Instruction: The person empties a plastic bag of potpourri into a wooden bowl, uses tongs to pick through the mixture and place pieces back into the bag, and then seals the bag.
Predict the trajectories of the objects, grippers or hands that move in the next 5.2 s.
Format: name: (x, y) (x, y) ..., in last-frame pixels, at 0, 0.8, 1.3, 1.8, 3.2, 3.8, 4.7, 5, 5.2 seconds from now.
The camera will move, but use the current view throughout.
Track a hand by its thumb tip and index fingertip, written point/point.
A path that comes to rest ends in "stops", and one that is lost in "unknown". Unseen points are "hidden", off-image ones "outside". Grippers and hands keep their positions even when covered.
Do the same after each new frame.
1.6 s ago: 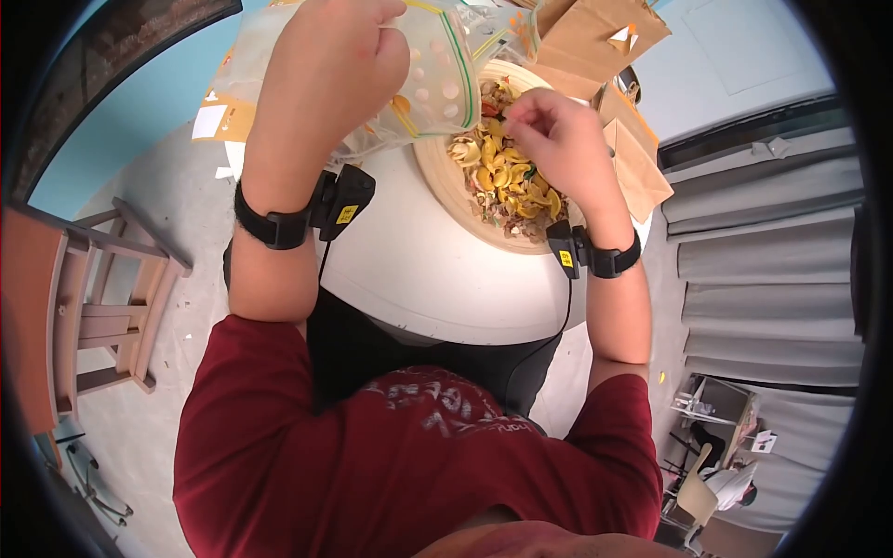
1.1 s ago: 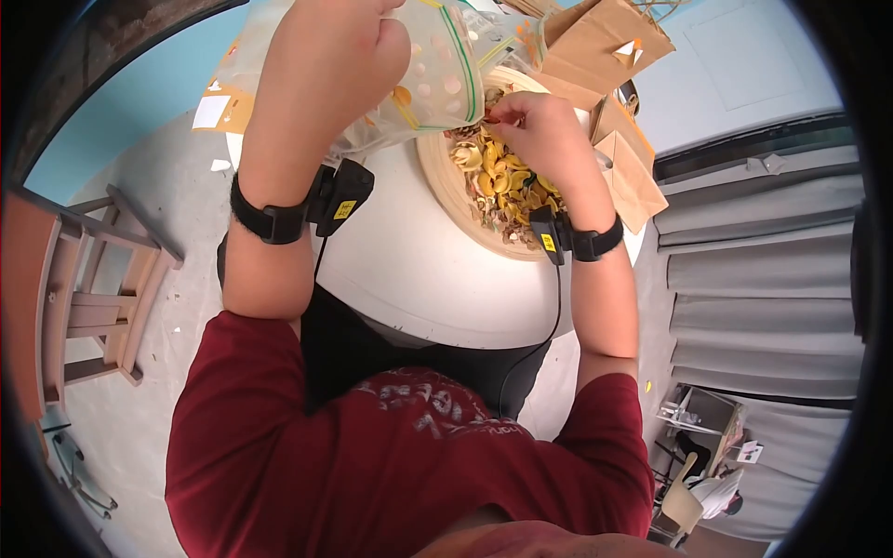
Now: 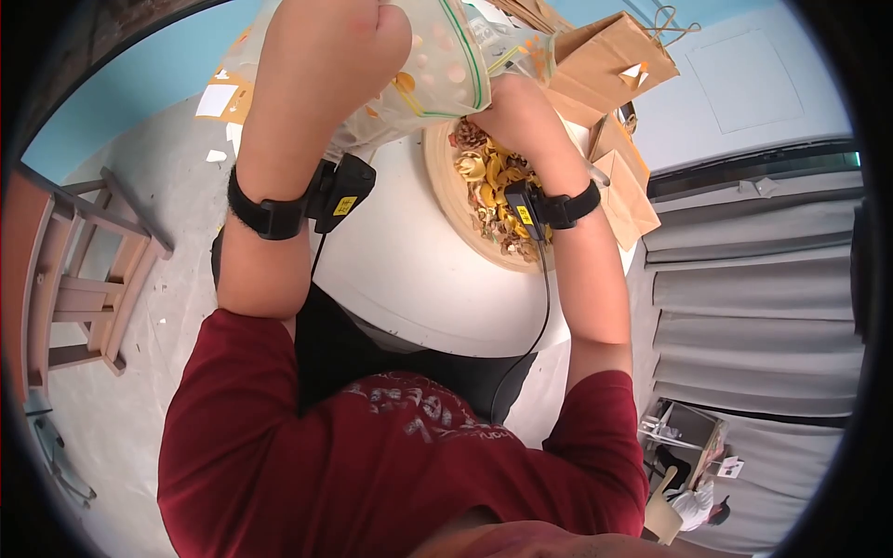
clear zip bag with green seal: (433, 67) (443, 79) (442, 74) (448, 86) (451, 91) stops
left hand: (381, 2)/outside (408, 21)/(417, 13) (406, 19)/(417, 11) (419, 31)/(429, 15) (419, 34)/(430, 17) (419, 34)/(432, 16) (421, 34)/(432, 18) stops
right hand: (476, 114)/(471, 100) (533, 78)/(530, 73) (526, 116)/(521, 98) (535, 101)/(539, 96) (544, 137)/(546, 122) (551, 135)/(553, 133) (524, 130)/(535, 126) stops

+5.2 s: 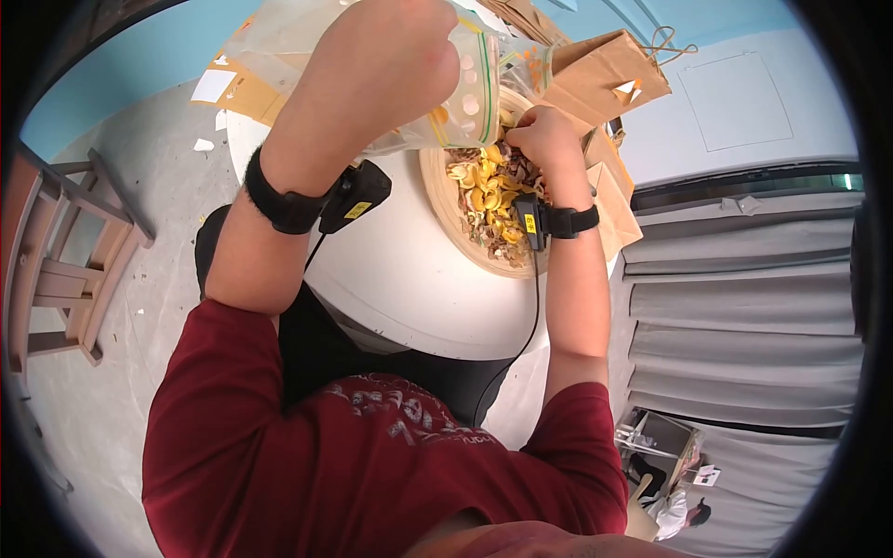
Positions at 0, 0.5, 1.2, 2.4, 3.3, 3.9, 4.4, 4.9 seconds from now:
clear zip bag with green seal: (455, 98) (465, 110) (451, 126) (455, 92) (456, 92) (457, 97) (455, 93) (453, 89)
brown and cream potpourri pieces: hidden (537, 127) (488, 98) hidden hidden hidden hidden hidden
left hand: (433, 38)/(442, 27) (446, 56)/(457, 39) (449, 59)/(459, 41) (433, 33)/(438, 26) (433, 32)/(443, 15) (433, 37)/(441, 27) (416, 37)/(425, 25) (424, 32)/(428, 28)
right hand: (513, 137)/(523, 132) (544, 124)/(540, 113) (487, 109)/(487, 75) (507, 150)/(510, 141) (529, 135)/(530, 127) (520, 139)/(526, 140) (525, 115)/(520, 103) (491, 143)/(490, 134)

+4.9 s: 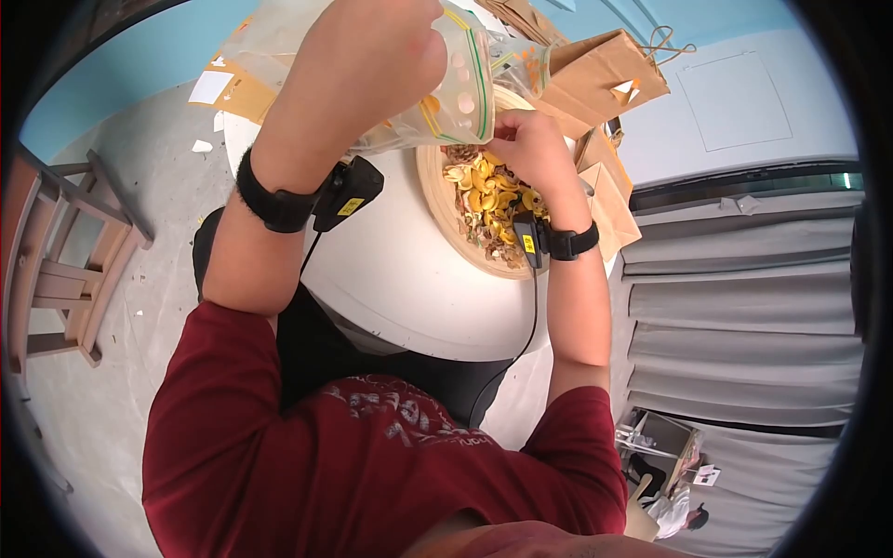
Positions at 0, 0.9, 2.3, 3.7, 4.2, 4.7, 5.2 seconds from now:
left hand: (420, 32)/(424, 28) (422, 32)/(428, 24) (409, 12)/(418, 4) (419, 30)/(427, 20) (417, 24)/(423, 17) (427, 35)/(425, 37) (415, 25)/(419, 18)
right hand: (489, 144)/(487, 134) (493, 178)/(494, 169) (483, 125)/(475, 113) (520, 96)/(516, 80) (492, 134)/(485, 120) (507, 82)/(515, 67) (517, 121)/(517, 111)

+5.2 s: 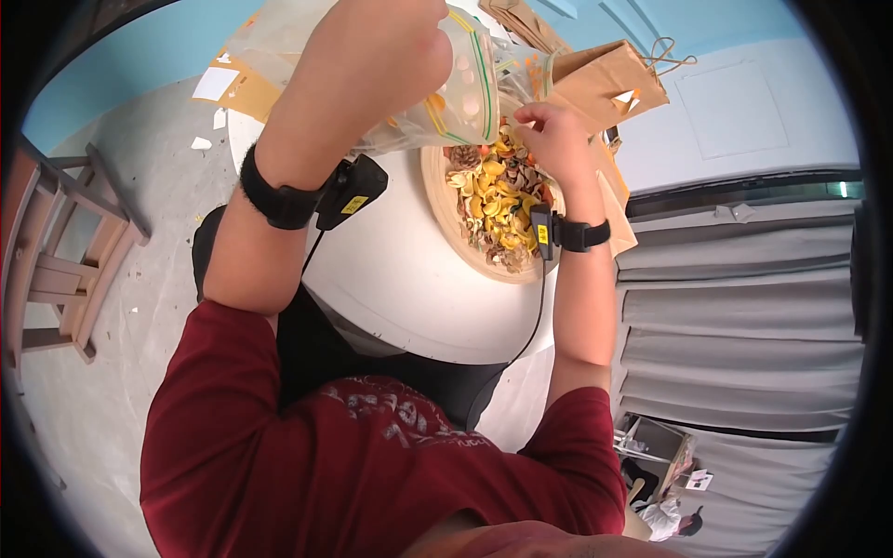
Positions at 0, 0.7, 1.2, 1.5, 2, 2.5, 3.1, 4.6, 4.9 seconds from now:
clear zip bag with green seal: (453, 91) (456, 91) (456, 93) (460, 105) (457, 105) (458, 105) (457, 105) (463, 101) (466, 119)
metal tongs: (560, 176) (560, 176) (560, 176) (560, 176) hidden hidden hidden (595, 175) (618, 218)
orange potpourri piece: hidden hidden (506, 109) (535, 74) hidden hidden hidden hidden hidden
left hand: (429, 31)/(432, 24) (429, 31)/(434, 24) (429, 34)/(433, 29) (438, 46)/(442, 37) (435, 44)/(428, 50) (437, 35)/(444, 21) (438, 37)/(446, 22) (444, 41)/(458, 26) (458, 62)/(472, 43)
right hand: (520, 128)/(520, 118) (511, 136)/(499, 116) (509, 121)/(506, 105) (550, 95)/(543, 70) (522, 150)/(521, 137) (517, 147)/(516, 132) (516, 140)/(514, 130) (605, 202)/(614, 196) (616, 221)/(621, 221)

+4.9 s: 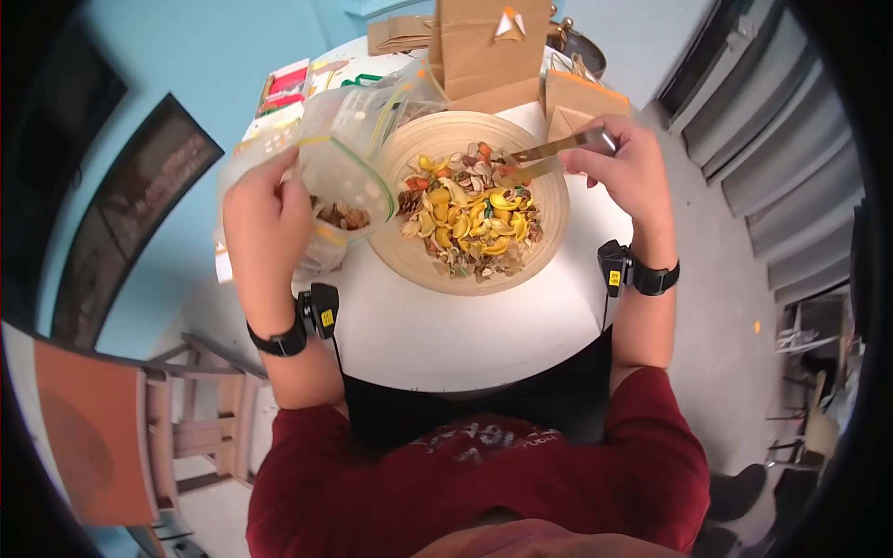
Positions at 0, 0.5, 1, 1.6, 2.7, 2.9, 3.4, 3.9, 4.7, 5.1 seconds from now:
clear zip bag with green seal: (335, 202) (344, 201) (343, 209) (359, 205) (365, 218) (371, 220) (373, 213) (381, 211) (392, 212) (393, 213)
metal tongs: (555, 153) (555, 153) (557, 134) (534, 140) (541, 136) (548, 137) (541, 143) (529, 150) (518, 159) (516, 165)
left hand: (285, 180)/(291, 152) (291, 183)/(301, 149) (290, 199)/(297, 163) (320, 200)/(323, 163) (327, 214)/(329, 172) (337, 218)/(344, 176) (332, 204)/(336, 165) (345, 199)/(351, 161) (358, 201)/(366, 163) (360, 202)/(369, 164)
right hand: (565, 155)/(577, 148) (531, 171)/(537, 158) (535, 137)/(542, 137) (513, 139)/(518, 141) (526, 128)/(526, 128) (538, 122)/(534, 121) (520, 146)/(521, 141) (504, 161)/(511, 158) (494, 184)/(498, 171) (498, 195)/(497, 178)

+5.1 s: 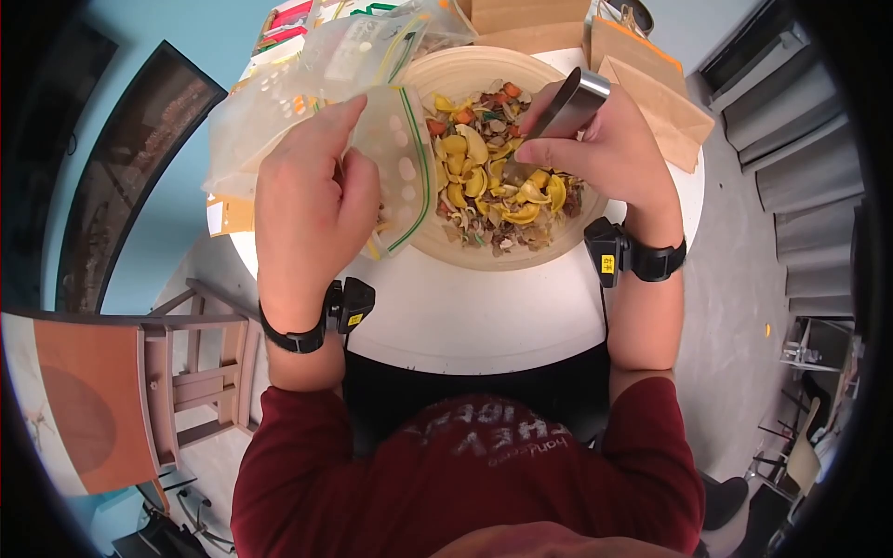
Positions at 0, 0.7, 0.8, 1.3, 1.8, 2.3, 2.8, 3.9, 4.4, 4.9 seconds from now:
clear zip bag with green seal: (391, 170) (380, 169) (376, 168) (376, 167) (376, 170) (380, 167) (383, 169) (385, 170) (382, 167) (372, 159)
metal tongs: (558, 120) (555, 99) (563, 86) (546, 101) (542, 101) (553, 96) (556, 98) (559, 97) (518, 115) (560, 89)
left hand: (347, 157)/(362, 107) (339, 155)/(345, 106) (335, 155)/(342, 105) (332, 153)/(339, 106) (333, 153)/(340, 105) (339, 152)/(346, 105) (342, 151)/(347, 106) (347, 149)/(352, 105) (341, 149)/(347, 100) (325, 146)/(331, 98)
right hand: (531, 155)/(532, 134) (524, 101)/(530, 83) (541, 81)/(550, 71) (522, 108)/(528, 90) (522, 112)/(521, 108) (532, 99)/(537, 87) (536, 100)/(540, 96) (531, 97)/(540, 92) (508, 114)/(511, 92) (532, 82)/(550, 86)

